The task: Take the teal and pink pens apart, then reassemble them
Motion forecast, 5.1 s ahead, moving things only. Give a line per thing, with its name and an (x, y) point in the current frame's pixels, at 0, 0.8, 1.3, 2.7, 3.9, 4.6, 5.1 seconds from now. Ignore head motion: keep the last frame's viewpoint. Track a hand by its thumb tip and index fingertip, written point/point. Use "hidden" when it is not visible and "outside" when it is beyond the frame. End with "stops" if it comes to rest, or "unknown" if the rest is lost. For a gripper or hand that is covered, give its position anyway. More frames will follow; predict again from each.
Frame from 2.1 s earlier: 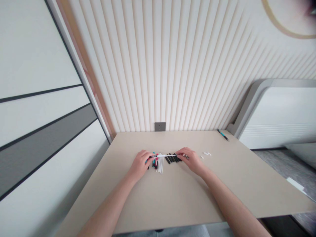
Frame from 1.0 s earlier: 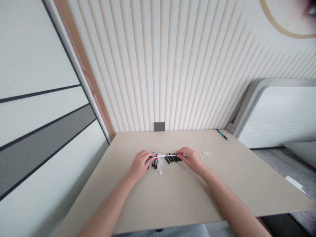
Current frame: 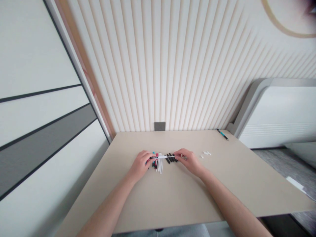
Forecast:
white pen with black clip: (159, 157) (160, 158) (157, 151) (157, 152) (161, 158) stops
black pen grip: hidden hidden (178, 157) (177, 149) (171, 157) stops
left hand: (156, 159)/(156, 158) (155, 159)/(156, 158) (151, 154)/(152, 153) (151, 155)/(152, 154) (156, 161)/(157, 160) stops
right hand: (176, 157)/(173, 155) (172, 159)/(170, 156) (173, 156)/(173, 156) (182, 150)/(180, 150) (175, 157)/(173, 154) (175, 156)/(175, 165) (174, 159)/(173, 159)

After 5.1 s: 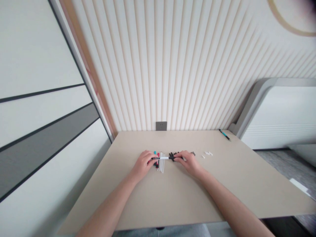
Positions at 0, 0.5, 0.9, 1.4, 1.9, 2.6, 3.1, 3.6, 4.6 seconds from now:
right hand: (176, 158)/(174, 159) (176, 158)/(174, 153) (176, 158)/(174, 156) (174, 159)/(173, 157) (174, 159)/(172, 156) (177, 157)/(176, 159) (190, 146)/(188, 149) (185, 154)/(184, 155) (182, 153)/(180, 152)

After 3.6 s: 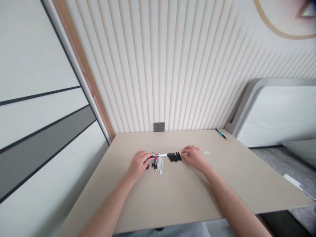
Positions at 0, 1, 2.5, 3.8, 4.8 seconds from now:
metal pen tip: (183, 153) (178, 152) (175, 155) (176, 157) hidden
right hand: (183, 154)/(182, 155) (179, 153)/(178, 153) (176, 156)/(175, 156) (176, 156)/(178, 166) (175, 157)/(172, 157)

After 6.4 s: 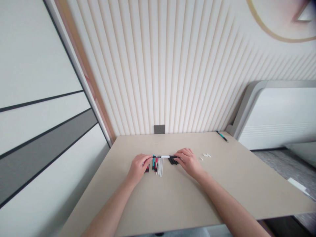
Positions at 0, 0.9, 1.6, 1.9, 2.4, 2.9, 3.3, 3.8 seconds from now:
white pen with black clip: (164, 157) (167, 154) (167, 154) (166, 153) (165, 156) (211, 138) (219, 138) (218, 138)
black pen grip: (173, 157) (176, 154) (176, 154) (175, 153) (174, 156) (216, 141) (222, 141) (221, 141)
left hand: (152, 159)/(153, 158) (154, 163)/(157, 152) (155, 165)/(157, 152) (153, 162)/(156, 153) (152, 159)/(153, 157) (154, 161)/(155, 162) stops
right hand: (176, 159)/(173, 157) (178, 156)/(175, 153) (179, 156)/(176, 153) (178, 156)/(175, 153) (178, 157)/(174, 155) (218, 143)/(217, 141) (224, 144)/(224, 142) (225, 145)/(225, 146)

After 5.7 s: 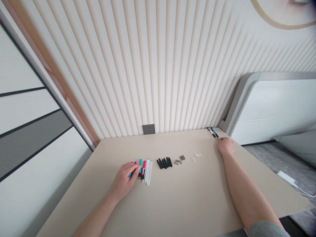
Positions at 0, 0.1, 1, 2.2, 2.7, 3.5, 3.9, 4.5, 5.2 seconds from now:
white pen with black clip: hidden (212, 133) (212, 133) (207, 139) stops
teal pen barrel: hidden hidden hidden (123, 176) (125, 168) (135, 167) (137, 170) (138, 167) (141, 169)
small white pen plunger: hidden hidden hidden hidden hidden hidden hidden (193, 158) (150, 167)
left hand: (140, 169)/(142, 169) (139, 169)/(142, 169) (140, 169)/(142, 170) (126, 168)/(128, 168) (123, 168)/(127, 167) (133, 169)/(139, 165) (138, 172)/(142, 166) (136, 170)/(142, 165) (138, 172)/(140, 169)

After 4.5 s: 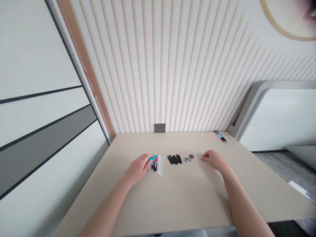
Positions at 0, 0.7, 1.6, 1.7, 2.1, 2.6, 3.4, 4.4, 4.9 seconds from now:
teal pen barrel: (153, 158) (155, 160) (160, 163) (160, 163) (157, 158) (158, 161) stops
small white pen plunger: (201, 157) (164, 160) hidden hidden hidden hidden hidden hidden hidden
white ink refill: (162, 167) (162, 167) (162, 167) (162, 167) (161, 169) (161, 180) (159, 183) (170, 163) (169, 160)
left hand: (151, 161)/(155, 157) (152, 163)/(154, 160) (155, 166)/(156, 163) (156, 166)/(157, 164) (153, 161)/(153, 160) stops
right hand: (203, 157)/(204, 159) (166, 161)/(165, 162) (166, 164)/(164, 161) (166, 165)/(164, 159) (164, 170)/(161, 171) (162, 181)/(160, 182) (160, 182)/(161, 181) (171, 165)/(165, 159) (172, 160)/(171, 161)

